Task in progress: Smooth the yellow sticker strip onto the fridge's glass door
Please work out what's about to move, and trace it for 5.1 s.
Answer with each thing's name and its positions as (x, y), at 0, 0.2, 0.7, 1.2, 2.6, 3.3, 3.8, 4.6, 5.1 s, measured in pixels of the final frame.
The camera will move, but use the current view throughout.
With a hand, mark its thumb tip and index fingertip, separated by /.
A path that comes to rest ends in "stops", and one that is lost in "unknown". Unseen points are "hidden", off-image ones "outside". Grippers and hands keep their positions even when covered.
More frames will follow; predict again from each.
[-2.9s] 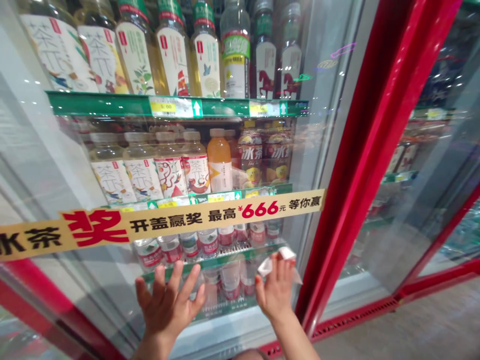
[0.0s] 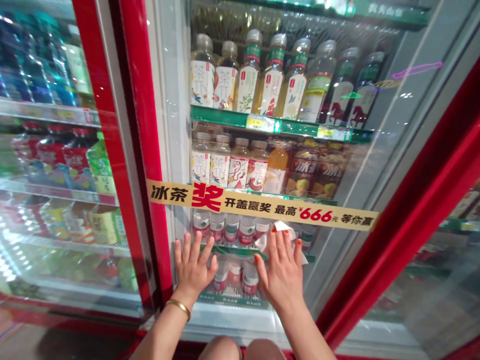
white tissue: (281, 243) (251, 234) (301, 232) (287, 220) (209, 233) (173, 228) (184, 214) (216, 227) (235, 234)
left hand: (213, 252)/(212, 239) (210, 253)/(210, 240) (211, 253)/(209, 240) (210, 253)/(210, 241) (232, 242)/(216, 223) (213, 239)/(188, 223) (227, 232)/(199, 209) (254, 257)/(238, 219) (267, 260)/(246, 218)
right hand: (251, 250)/(265, 226) (218, 254)/(235, 223) (267, 243)/(295, 225) (260, 238)/(279, 212) (305, 244)/(328, 224) (304, 242)/(326, 224) stops

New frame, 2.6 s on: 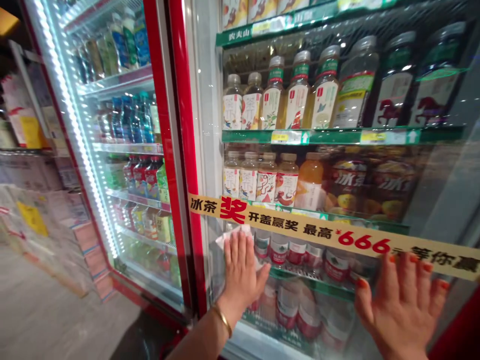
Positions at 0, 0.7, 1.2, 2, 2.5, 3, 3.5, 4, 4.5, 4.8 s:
white tissue: (236, 245) (206, 236) (214, 225) (241, 240) (260, 251) (274, 252) (241, 242) (253, 244) (256, 245) (243, 229)
left hand: (259, 259)/(242, 236) (241, 252)/(218, 234) (253, 248)/(226, 221) (281, 281)/(263, 235) (295, 287)/(271, 235) (302, 286)/(285, 241) (281, 267)/(267, 231) (280, 265)/(269, 233) (275, 268)/(273, 242) (270, 258)/(257, 225)
right hand: (353, 279)/(387, 258) (351, 277)/(382, 257) (349, 275)/(382, 257) (348, 275)/(382, 258) (349, 275)/(382, 259) (349, 277)/(381, 259) (349, 277)/(380, 259) (349, 276)/(380, 259) (346, 279)/(364, 261) (344, 279)/(364, 260)

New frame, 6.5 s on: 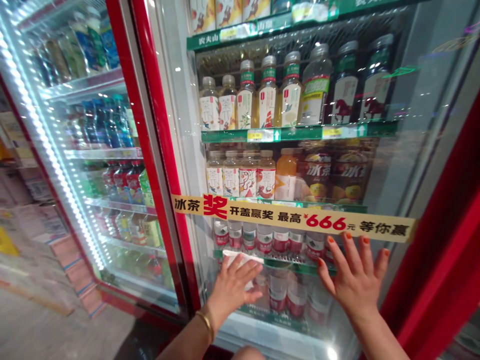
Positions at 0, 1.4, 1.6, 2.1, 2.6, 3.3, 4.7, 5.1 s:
white tissue: (242, 264) (233, 213) (199, 218) (191, 213) (191, 221) (235, 248) (222, 215) (190, 195)
left hand: (258, 283)/(257, 258) (258, 247)/(245, 207) (236, 236)/(219, 203) (230, 228)/(214, 194) (225, 230)/(208, 207) (259, 270)/(243, 237) (254, 238)/(233, 206) (229, 208)/(201, 183)

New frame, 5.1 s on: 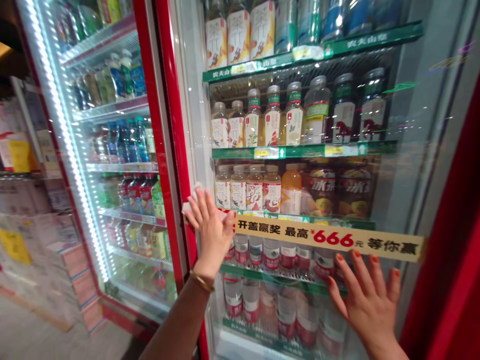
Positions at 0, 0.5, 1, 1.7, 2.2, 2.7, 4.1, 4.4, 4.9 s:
white tissue: (202, 208) (200, 196) (205, 170) (286, 189) (318, 179) (355, 194) (191, 205) (219, 261) (214, 269)
left hand: (237, 221)/(212, 197) (239, 210)/(215, 181) (242, 189)/(227, 154) (286, 223)/(303, 192) (314, 219)/(334, 185) (343, 234)/(376, 196) (222, 222)/(205, 198) (246, 271)/(237, 249) (244, 274)/(229, 255)
right hand: (326, 278)/(341, 259) (328, 277)/(342, 261) (335, 234)/(358, 208) (334, 235)/(358, 210) (338, 235)/(369, 210) (338, 235)/(393, 211) (323, 241)/(345, 218) (284, 251)/(291, 229) (287, 251)/(294, 229)

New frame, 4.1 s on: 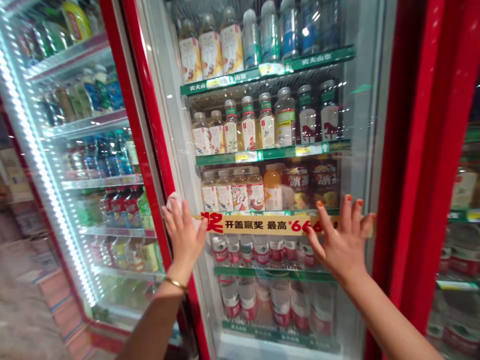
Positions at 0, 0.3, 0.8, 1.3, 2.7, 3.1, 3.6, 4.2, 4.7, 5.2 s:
white tissue: (178, 213) (210, 264) (206, 272) (201, 278) (241, 277) (242, 253) (238, 251) (228, 257) (239, 258) (243, 262)
left hand: (210, 225)/(191, 205) (236, 269)/(226, 249) (235, 273)/(219, 256) (230, 276)/(210, 261) (263, 287)/(253, 260) (265, 269)/(250, 239) (264, 266)/(247, 238) (253, 264)/(241, 241) (266, 269)/(254, 242) (270, 277)/(258, 247)
right hand: (299, 231)/(311, 208) (268, 245)/(270, 224) (271, 245)/(273, 224) (270, 245)/(273, 224) (271, 245)/(273, 224) (273, 247)/(275, 226) (306, 251)/(313, 230) (301, 252)/(309, 231) stops

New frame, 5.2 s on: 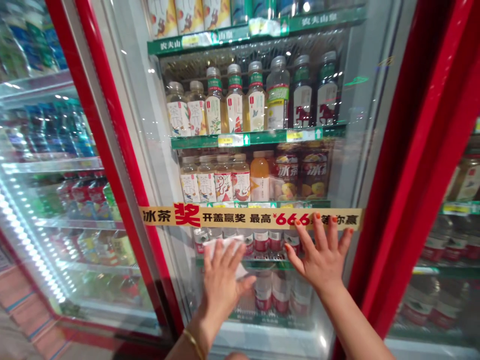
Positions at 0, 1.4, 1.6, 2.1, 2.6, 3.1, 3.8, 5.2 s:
white tissue: (224, 254) (234, 252) (185, 250) (175, 240) (206, 259) (223, 270) (173, 256) (255, 213)
left hand: (252, 269)/(241, 238) (257, 264)/(241, 234) (217, 250)/(194, 231) (211, 245)/(187, 225) (238, 268)/(227, 243) (246, 278)/(238, 251) (207, 260)/(187, 243) (297, 242)/(262, 201)
right hand: (286, 241)/(296, 223) (289, 243)/(300, 223) (286, 246)/(300, 224) (288, 244)/(299, 223) (289, 243)/(299, 223) (286, 243)/(299, 223) (288, 243)/(300, 224) (302, 250)/(314, 227)

